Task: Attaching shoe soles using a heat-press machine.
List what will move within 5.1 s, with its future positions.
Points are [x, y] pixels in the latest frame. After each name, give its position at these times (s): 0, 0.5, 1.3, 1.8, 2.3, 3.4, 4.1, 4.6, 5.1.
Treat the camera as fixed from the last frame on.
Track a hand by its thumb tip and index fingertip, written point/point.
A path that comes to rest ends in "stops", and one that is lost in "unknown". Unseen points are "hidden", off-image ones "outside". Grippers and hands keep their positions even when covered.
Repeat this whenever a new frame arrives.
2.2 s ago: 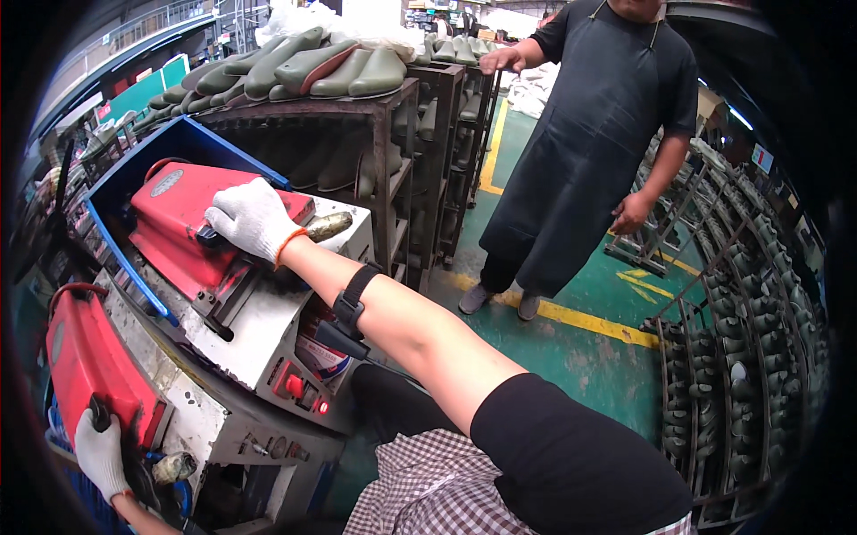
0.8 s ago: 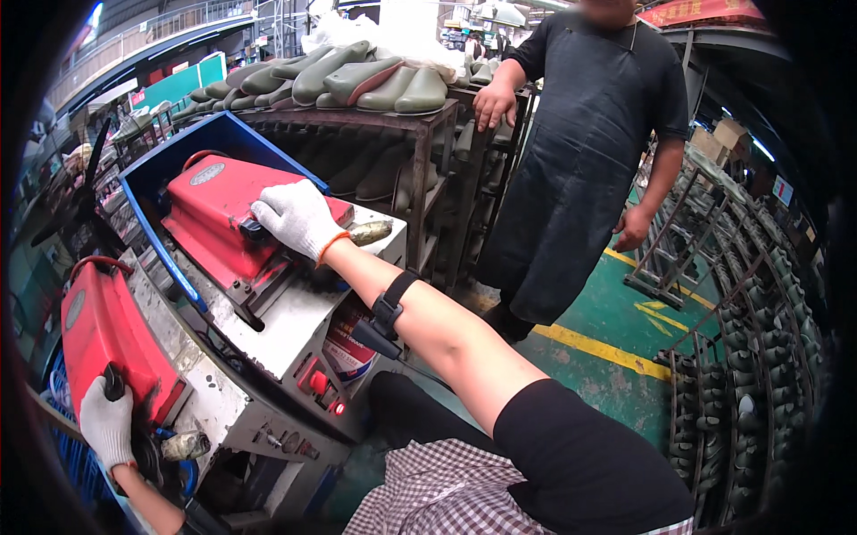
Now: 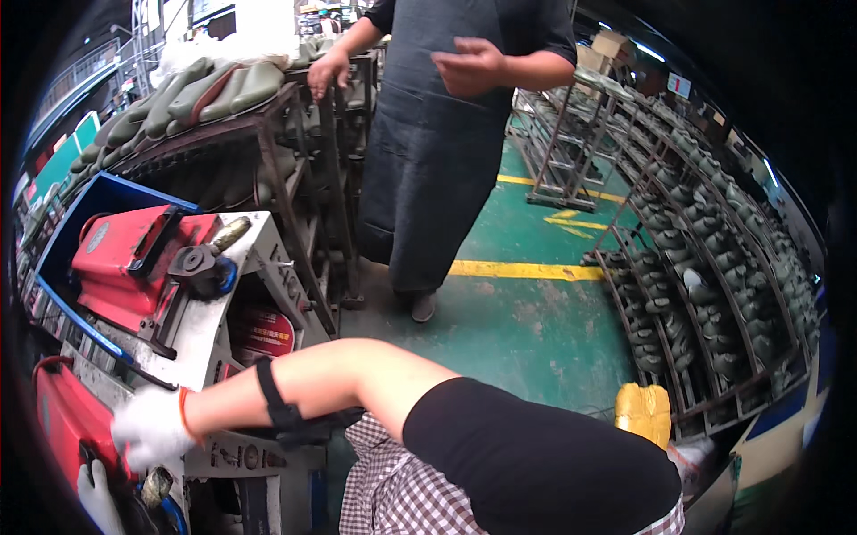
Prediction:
red heat-press lid with black handle: [74, 421] [74, 421] [84, 460] hidden hidden hidden hidden hidden hidden
cam lock lever with taped handle: [153, 487] [153, 521] [167, 531] outside stops
right hand: [142, 461]/[136, 451] [153, 509]/[138, 505] outside [97, 472]/[86, 462] [95, 473]/[78, 441] [146, 432]/[127, 424] [154, 450]/[134, 439] [143, 447]/[130, 436] [142, 457]/[127, 450]

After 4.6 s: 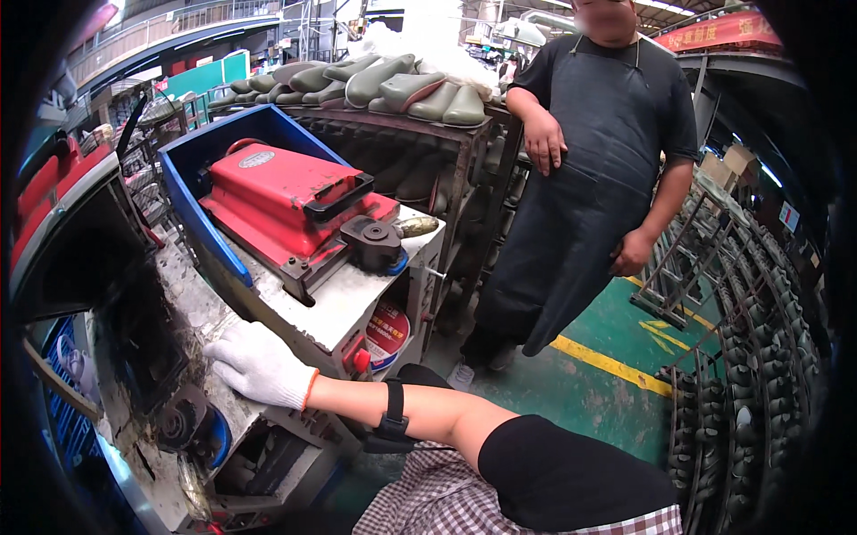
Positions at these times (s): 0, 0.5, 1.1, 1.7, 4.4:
red heat-press lid with black handle: [70, 221] [70, 221] [70, 221] [67, 259] [137, 323]
black shoe on a green last: hidden hidden [115, 408] [137, 332] hidden
right hand: [221, 366]/[211, 350] [220, 377]/[205, 361] [101, 372]/[102, 352] [125, 354]/[132, 324] [497, 399]/[498, 393]

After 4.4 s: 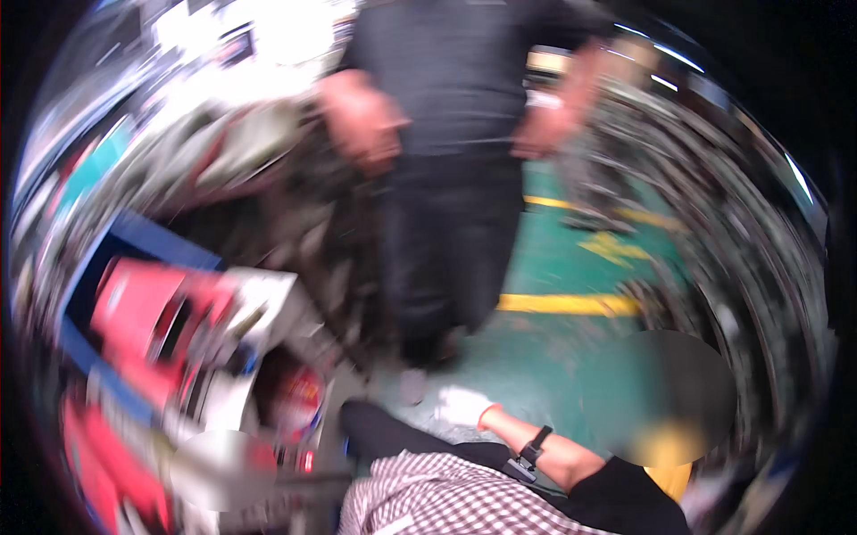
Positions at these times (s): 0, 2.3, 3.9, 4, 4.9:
red heat-press lid with black handle: [154, 321] [160, 310] [95, 224] stops
cam lock lever with taped handle: [238, 332] [243, 332] [228, 370] stops
right hand: [438, 413]/[440, 403] [239, 307]/[243, 304] [137, 289]/[150, 290] [132, 277]/[146, 290] [216, 390]/[205, 379]

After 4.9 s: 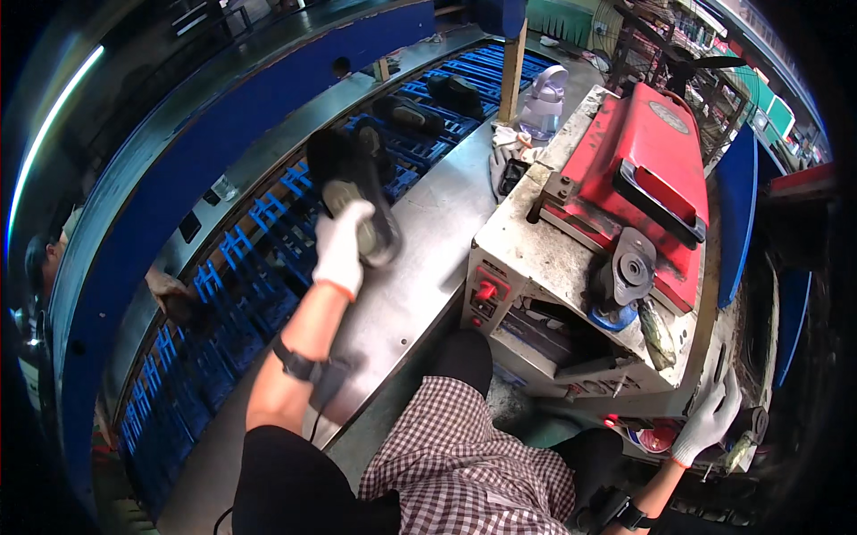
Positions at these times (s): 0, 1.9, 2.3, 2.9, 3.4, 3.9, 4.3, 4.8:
red heat-press lid with black handle: [801, 201] [801, 201] [801, 201] [801, 201] [797, 211] [820, 271] [768, 298] [771, 304]
cam lock lever with taped handle: [745, 444] [745, 444] [745, 444] [745, 444] [745, 444] [755, 430] [745, 432] [746, 436]
black shoe on a green last: hidden hidden [653, 305] [772, 318] [768, 319] [792, 347] hidden hidden
left hand: [366, 202]/[353, 198] [242, 360]/[290, 322] [555, 374]/[559, 284] unknown
right hand: [724, 386]/[732, 372] [683, 369]/[694, 348] [624, 418]/[672, 311] [768, 316]/[782, 293] [755, 322]/[766, 301] [727, 443]/[743, 425] [718, 455]/[730, 446] [710, 449]/[725, 441]

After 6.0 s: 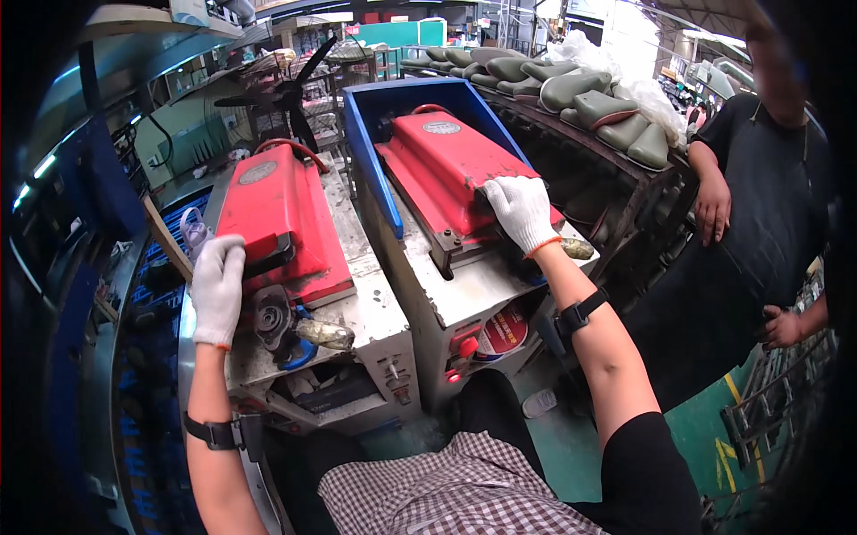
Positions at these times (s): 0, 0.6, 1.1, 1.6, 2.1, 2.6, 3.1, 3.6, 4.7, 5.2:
left hand: [257, 250]/[256, 241] [308, 266]/[285, 264] [298, 268]/[280, 262] [296, 267]/[279, 261] [297, 266]/[279, 258] [297, 263]/[280, 257] [297, 262]/[281, 257] [298, 261]/[282, 255] stops

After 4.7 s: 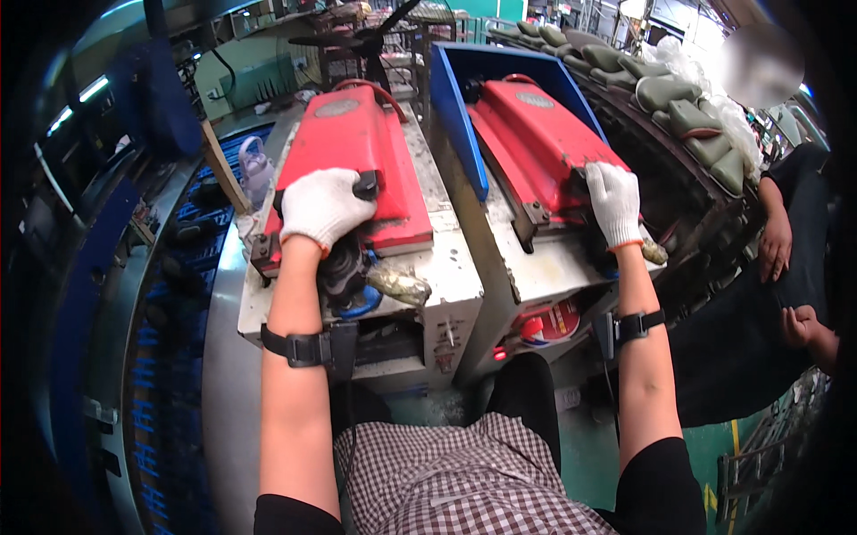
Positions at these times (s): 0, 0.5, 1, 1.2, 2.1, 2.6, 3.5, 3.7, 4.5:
red heat-press lid with black handle: [345, 160] [345, 160] [345, 160] [345, 160] [345, 160] [346, 166] [332, 66] [357, 44] [306, 59]
cam lock lever with taped handle: [378, 278] [378, 278] [378, 278] [378, 278] [378, 278] [355, 294] stops
black shoe on a green last: hidden hidden hidden hidden hidden hidden [334, 179] [367, 150] [172, 350]
left hand: [369, 205]/[351, 196] [369, 202]/[348, 196] [368, 203]/[349, 199] [375, 193]/[358, 189] [383, 206]/[353, 201] [376, 202]/[358, 202] [305, 79]/[291, 31] [283, 97]/[259, 41] [169, 353]/[171, 344]
right hand: [588, 169]/[589, 177] [586, 170]/[587, 178] [585, 170]/[587, 179] [598, 166]/[598, 173] [594, 166]/[594, 170] [368, 324]/[361, 283] [310, 201]/[330, 155] [326, 174]/[338, 145] [415, 262]/[413, 221]

